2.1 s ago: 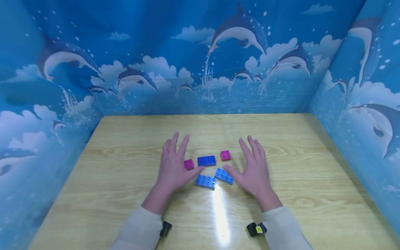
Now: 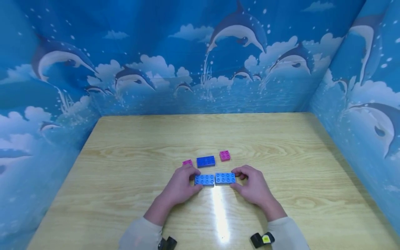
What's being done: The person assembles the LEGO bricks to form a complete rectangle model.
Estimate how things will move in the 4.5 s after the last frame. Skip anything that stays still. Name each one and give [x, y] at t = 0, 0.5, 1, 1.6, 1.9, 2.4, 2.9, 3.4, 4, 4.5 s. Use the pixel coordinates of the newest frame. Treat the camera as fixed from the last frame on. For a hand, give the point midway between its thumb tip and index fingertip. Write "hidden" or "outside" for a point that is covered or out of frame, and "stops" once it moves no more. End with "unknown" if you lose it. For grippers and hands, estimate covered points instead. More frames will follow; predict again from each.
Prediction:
dark blue 2x4 brick: [206, 162] [206, 162] [206, 162] [206, 162] [206, 162] [206, 162] [207, 163] [211, 166] [213, 173] [215, 176]
left hand: [201, 181] [202, 180] [202, 174] [198, 160] [201, 161] [202, 163] [203, 164] [206, 167] [210, 174] [210, 176]

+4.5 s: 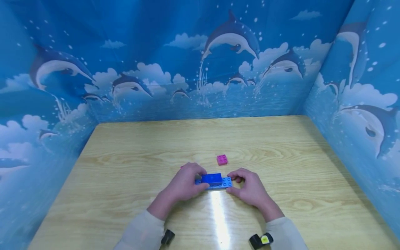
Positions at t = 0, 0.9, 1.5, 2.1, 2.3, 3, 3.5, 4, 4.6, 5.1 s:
left hand: [207, 180] [208, 182] [208, 183] [208, 183] [208, 183] [205, 182] [199, 185] stops
right hand: [227, 184] [226, 183] [218, 181] [217, 182] [217, 183] [217, 183] [218, 183] [223, 173] [223, 159] [221, 159]

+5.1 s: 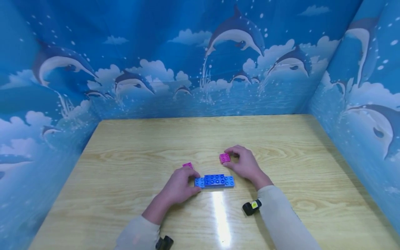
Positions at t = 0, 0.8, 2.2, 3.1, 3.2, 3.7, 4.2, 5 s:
pink 2x2 brick: [225, 158] [230, 163] [230, 176] stops
left hand: [200, 184] [200, 182] [199, 181] [200, 181] [199, 181] [192, 175] [186, 168] [190, 169]
right hand: [224, 158] [229, 163] [227, 178] stops

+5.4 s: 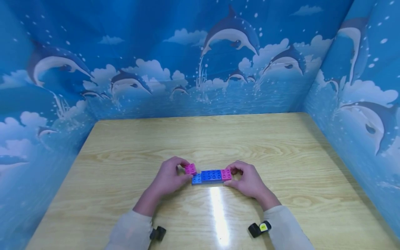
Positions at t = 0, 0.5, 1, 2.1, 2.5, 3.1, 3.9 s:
dark blue 2x4 brick: [211, 176] [211, 175] [211, 175] [211, 175] [212, 175] [211, 174] [209, 168]
pink 2x2 brick: [191, 169] [194, 175] [196, 176] [196, 176] [197, 176] [196, 175] [194, 168]
left hand: [190, 171] [194, 177] [196, 179] [196, 179] [196, 179] [195, 177] [192, 170]

